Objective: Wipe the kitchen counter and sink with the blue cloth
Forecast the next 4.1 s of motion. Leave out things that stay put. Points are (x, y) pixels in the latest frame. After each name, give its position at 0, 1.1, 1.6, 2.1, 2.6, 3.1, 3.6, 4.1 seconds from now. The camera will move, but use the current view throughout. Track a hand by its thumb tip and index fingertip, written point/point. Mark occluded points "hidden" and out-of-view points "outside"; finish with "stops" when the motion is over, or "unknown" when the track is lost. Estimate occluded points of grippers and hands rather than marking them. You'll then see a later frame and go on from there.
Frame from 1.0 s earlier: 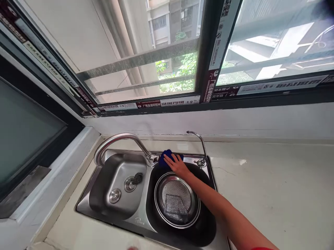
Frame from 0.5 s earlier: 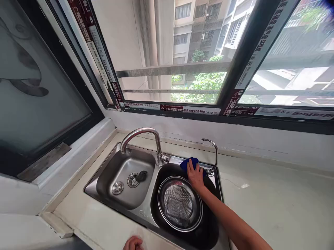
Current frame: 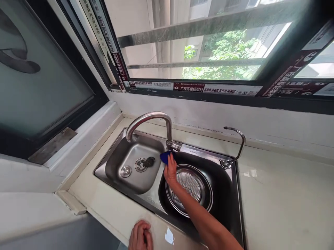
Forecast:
blue cloth: (166, 158) outside (149, 218) (119, 189) (144, 215) (151, 213) (107, 185) (118, 196)
left hand: (142, 231)/(147, 229) (136, 237)/(142, 234) (127, 227)/(133, 227) (129, 224)/(135, 225) (128, 225)/(134, 226) (128, 228)/(135, 228) stops
right hand: (168, 166)/(169, 155) outside (156, 227)/(147, 212) (119, 189)/(117, 184) (149, 223)/(142, 208) (155, 222)/(147, 208) (107, 186)/(108, 179) (120, 198)/(117, 189)

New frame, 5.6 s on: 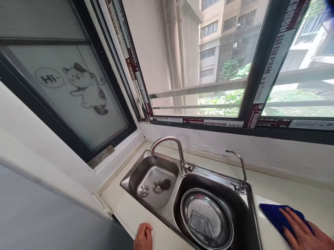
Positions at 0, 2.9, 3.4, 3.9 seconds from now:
blue cloth: hidden outside outside (275, 216)

